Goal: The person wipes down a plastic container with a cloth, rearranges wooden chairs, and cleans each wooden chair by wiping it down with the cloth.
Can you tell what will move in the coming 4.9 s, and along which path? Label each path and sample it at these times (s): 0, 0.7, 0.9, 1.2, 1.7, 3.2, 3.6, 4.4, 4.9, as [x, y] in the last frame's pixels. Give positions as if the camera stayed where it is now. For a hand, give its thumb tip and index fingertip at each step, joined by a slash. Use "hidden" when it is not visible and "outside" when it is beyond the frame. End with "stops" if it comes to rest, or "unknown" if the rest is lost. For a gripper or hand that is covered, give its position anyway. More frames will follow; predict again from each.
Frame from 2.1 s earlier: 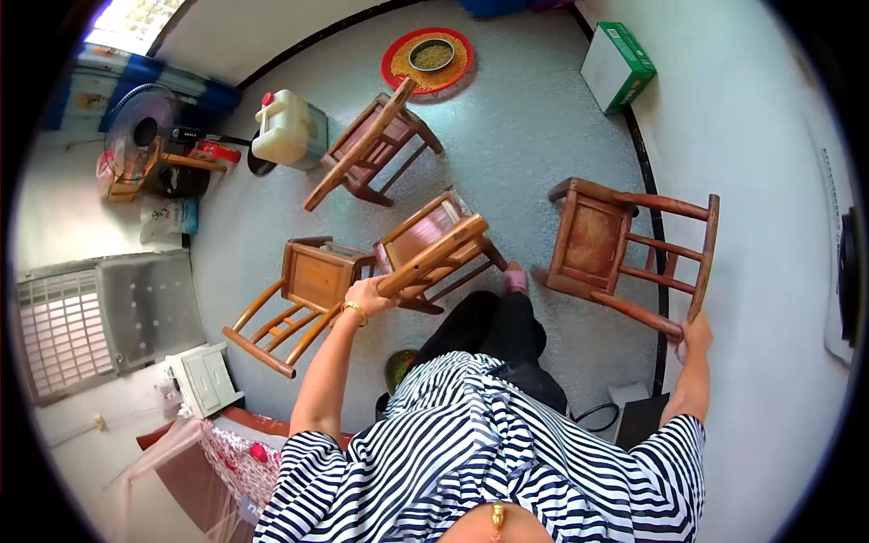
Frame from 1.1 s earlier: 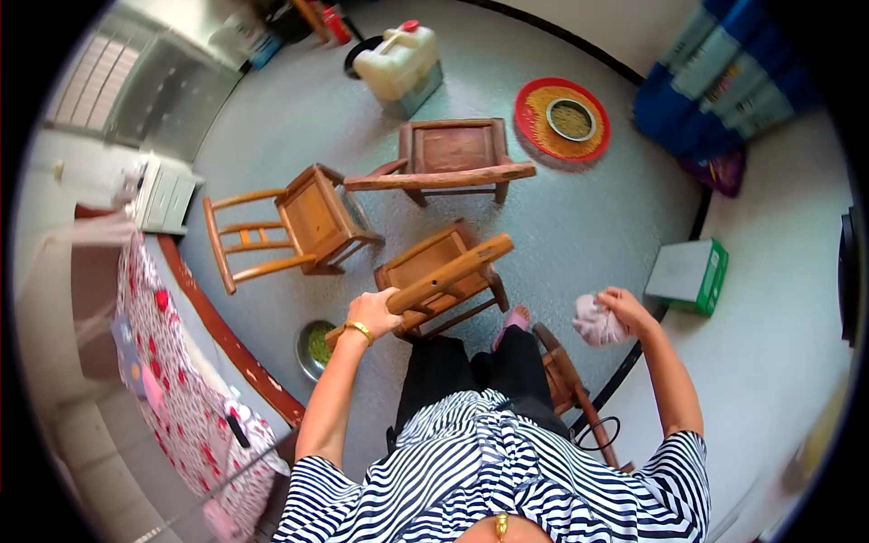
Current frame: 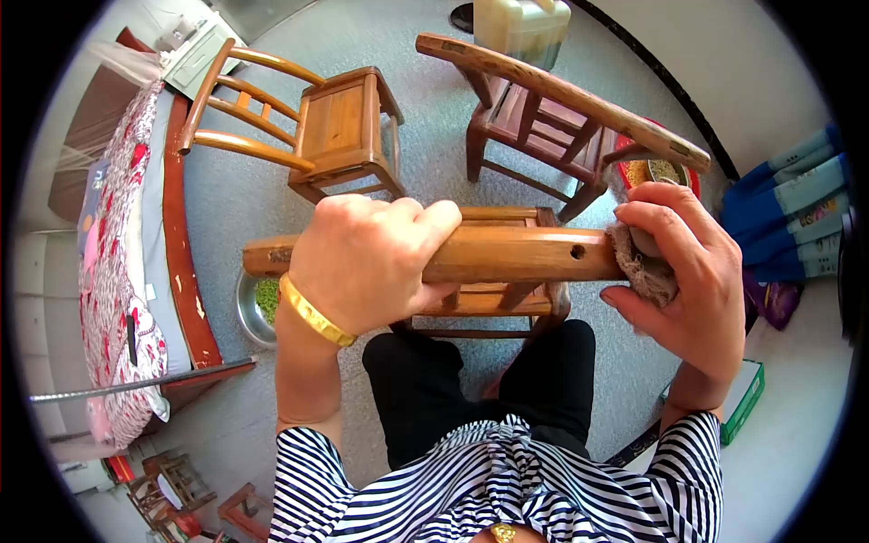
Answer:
honey-brown wooden chair: [475, 265] [457, 285] [452, 273] [446, 276] [460, 295] [440, 247] stops
worn dark brown wooden chair: [546, 129] [546, 129] [546, 129] [546, 129] [546, 129] [546, 129] [555, 123] [576, 103] [572, 84]
greyish-pink cloth: [644, 262] [609, 396] [615, 353] [611, 354] [650, 381] [666, 167] [671, 178] [654, 135] [632, 87]
left hand: [439, 277]/[439, 223] [378, 389]/[349, 366] [395, 395]/[371, 375] [391, 391]/[376, 370] [390, 390]/[377, 362] [300, 381]/[305, 372] [387, 462]/[399, 465] [380, 435]/[391, 435] [366, 385]/[374, 380]
right hand: [621, 290]/[634, 221] [590, 402]/[609, 387] [588, 373]/[601, 357] [636, 366]/[641, 348] [680, 358]/[675, 354] [631, 123]/[642, 114] [639, 125]/[658, 124] [619, 69]/[641, 73] [593, 29]/[611, 30]

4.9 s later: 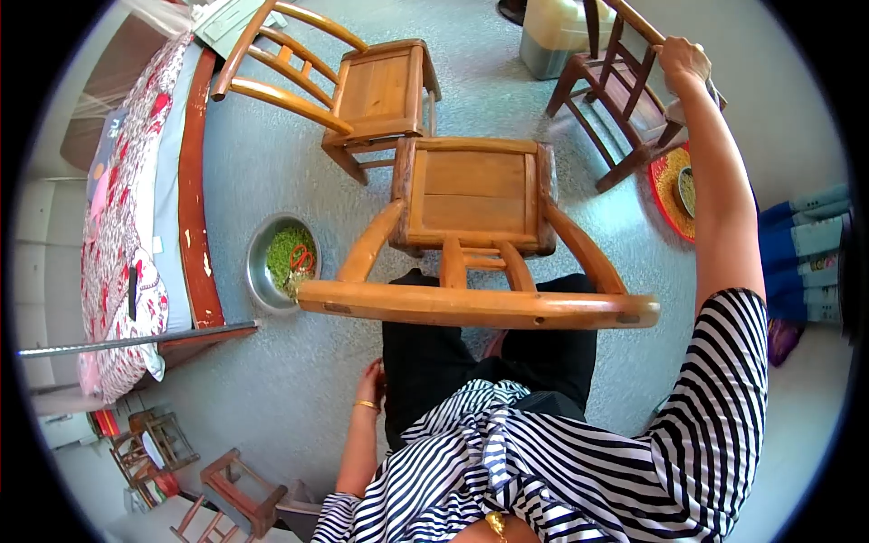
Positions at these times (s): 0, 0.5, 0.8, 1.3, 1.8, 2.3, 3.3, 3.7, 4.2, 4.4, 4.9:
honey-brown wooden chair: [475, 233] [475, 233] [474, 233] [473, 224] [479, 228] [481, 234] [486, 224] [462, 218] [448, 246] [446, 246] [427, 266]
greyish-pink cloth: [683, 109] [654, 136] [614, 308] [525, 289] [367, 288] [619, 305] [595, 271] [603, 323] [536, 321] [524, 294] [502, 296]
left hand: [375, 362]/[383, 358] [279, 318]/[287, 295] [272, 270]/[307, 236] [255, 314]/[301, 241] [247, 328]/[263, 260] [297, 301]/[329, 235] [324, 286]/[313, 260] [264, 230]/[254, 213] [403, 304]/[336, 276] [402, 298]/[338, 272] [339, 287]/[322, 239]
right hand: [655, 45]/[671, 50] [655, 96]/[665, 92] [609, 298]/[632, 263] [419, 321]/[434, 306] [316, 348]/[306, 323] [619, 334]/[625, 308] [617, 302]/[614, 270] [619, 331]/[614, 302] [551, 311]/[537, 297] [535, 282]/[528, 265] [522, 297]/[523, 285]

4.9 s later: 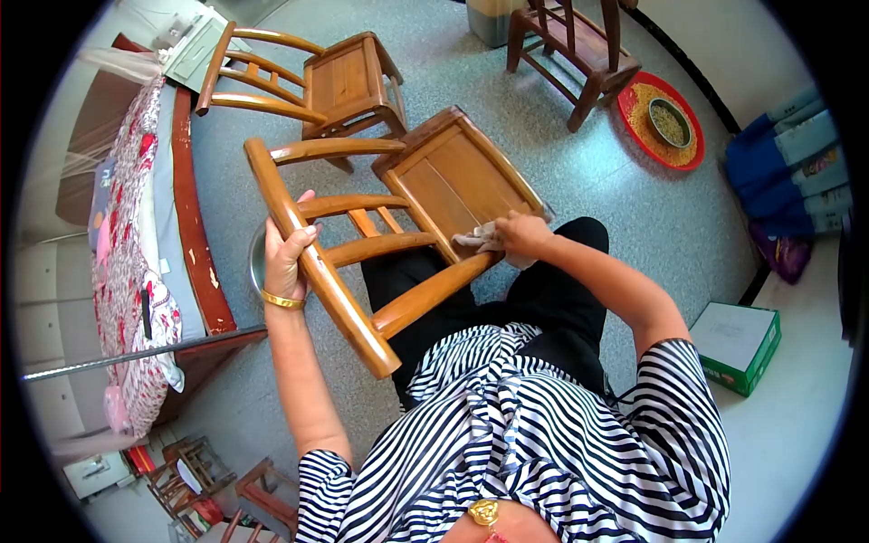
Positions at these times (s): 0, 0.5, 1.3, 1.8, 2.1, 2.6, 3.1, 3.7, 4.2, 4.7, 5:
honey-brown wooden chair: [407, 224] [431, 201] [433, 203] [436, 189] [435, 189] [435, 195] [432, 181] [431, 181] [430, 179] [430, 179] [436, 181]
greyish-pink cloth: [485, 239] [500, 98] [559, 209] [513, 117] [473, 144] [360, 65] [418, 98] [453, 116] [467, 136] [453, 147] [483, 184]
left hand: [310, 226]/[295, 196] [330, 187]/[322, 151] [354, 154]/[302, 124] [351, 166]/[305, 126] [350, 162]/[305, 124] [338, 126]/[308, 121] [350, 156]/[308, 121] stops
right hand: [504, 235]/[502, 225] [508, 124]/[505, 112] [561, 201]/[547, 197] [501, 134]/[497, 119] [468, 183]/[462, 175] [382, 97]/[368, 63] [419, 123]/[415, 94] [454, 137]/[448, 121] [457, 163]/[447, 148] [452, 164]/[448, 153] [480, 207]/[475, 190]

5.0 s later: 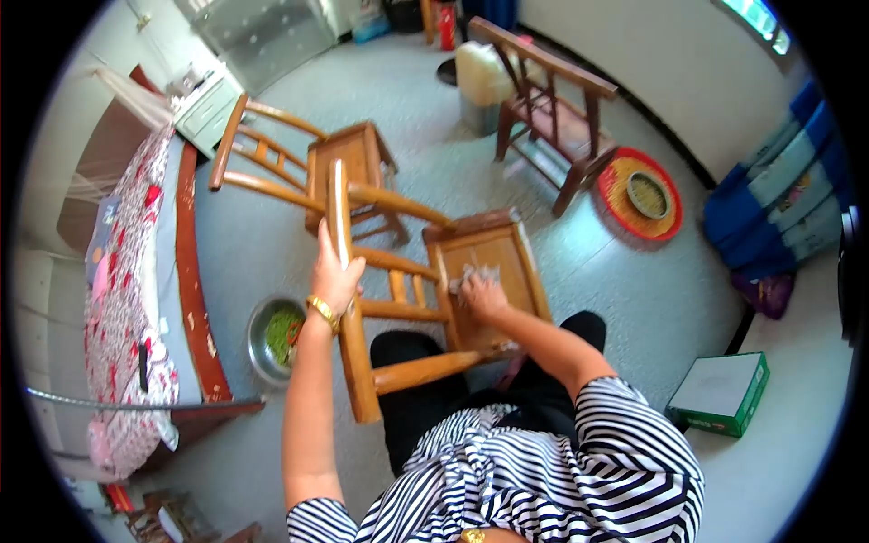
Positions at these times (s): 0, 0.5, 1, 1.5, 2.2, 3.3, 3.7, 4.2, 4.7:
honey-brown wooden chair: [434, 288] [437, 287] [436, 290] [438, 293] [438, 295] [444, 287] [447, 277] [439, 270] [441, 278]
greyish-pink cloth: [474, 280] [517, 221] [445, 262] [483, 325] [478, 328] [539, 299] [535, 235] [488, 196] [455, 245]
left hand: [359, 259]/[323, 219] [360, 261]/[320, 220] [359, 258]/[321, 216] [358, 250]/[322, 210] [360, 249]/[330, 207] [362, 239]/[338, 202] [362, 245]/[331, 201] stops
right hand: [471, 301]/[467, 285] [508, 244]/[510, 220] [452, 291]/[440, 272] [496, 341]/[484, 332] [499, 339]/[480, 330] [545, 309]/[549, 291] [533, 243]/[544, 233] [479, 212]/[475, 198] [462, 275]/[452, 264]

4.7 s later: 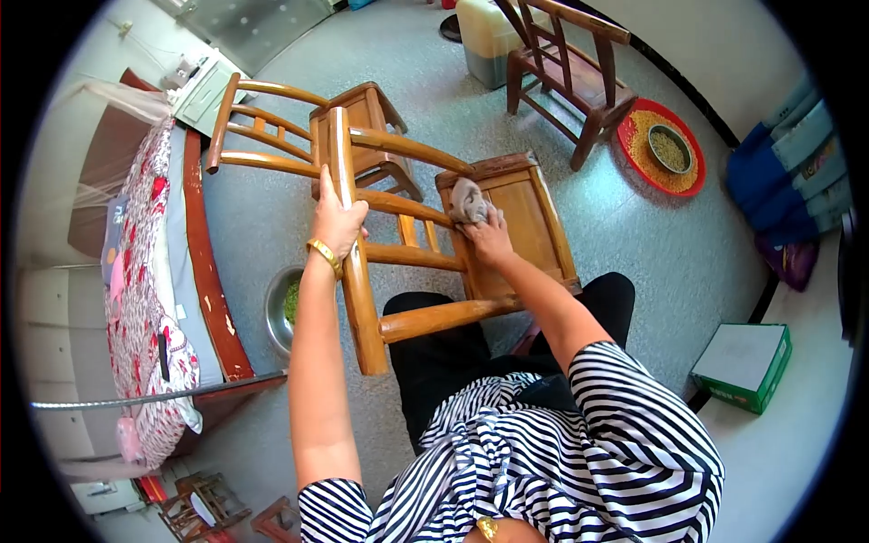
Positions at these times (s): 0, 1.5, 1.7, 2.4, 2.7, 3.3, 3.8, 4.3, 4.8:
honey-brown wooden chair: [451, 238] [435, 271] [427, 266] [425, 276] [429, 277] [446, 257] [441, 274] [442, 257] [441, 228]
greyish-pink cloth: [468, 202] [325, 176] [331, 124] [338, 219] [339, 292] [374, 367] [492, 313] [439, 331] [485, 267]
left hand: [362, 203]/[324, 167] [353, 308]/[380, 288] [356, 309]/[375, 283] [329, 321]/[366, 282] [324, 330]/[370, 287] [365, 328]/[380, 313] [335, 332]/[341, 306] [378, 279]/[341, 239] [358, 218]/[335, 200]
right hand: [477, 233]/[466, 222] [322, 199]/[319, 183] [319, 147]/[317, 135] [309, 218]/[332, 196] [327, 298]/[341, 280] [422, 393]/[409, 397] [514, 326]/[504, 328] [475, 330]/[461, 332] [493, 274]/[481, 241]

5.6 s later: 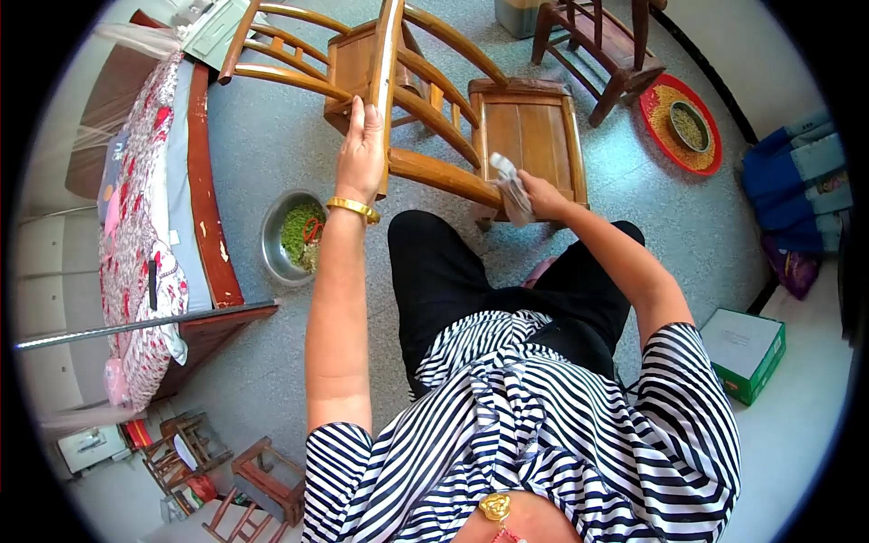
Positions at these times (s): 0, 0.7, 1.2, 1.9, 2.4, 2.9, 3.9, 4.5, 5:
honey-brown wooden chair: [470, 133] [473, 132] [470, 135] [472, 139] [490, 149] [496, 134] [491, 129] [489, 129] [493, 120]
greyish-pink cloth: [511, 189] [567, 161] [548, 202] [483, 223] [427, 85] [488, 155] [487, 113] [510, 176] [505, 90]
left hand: [374, 108]/[355, 98] [383, 105]/[359, 94] [390, 102]/[361, 87] [405, 114]/[367, 92] [412, 156]/[376, 106] [409, 158]/[376, 100] [402, 155]/[378, 94] [412, 153]/[378, 98] [410, 153]/[380, 95]
right hand: [511, 196]/[510, 181] [572, 168]/[575, 148] [565, 220]/[558, 200] [495, 242]/[486, 231] [451, 123]/[443, 76] [496, 180]/[484, 175] [494, 124]/[488, 91] [504, 188]/[507, 179] [509, 111]/[502, 95]

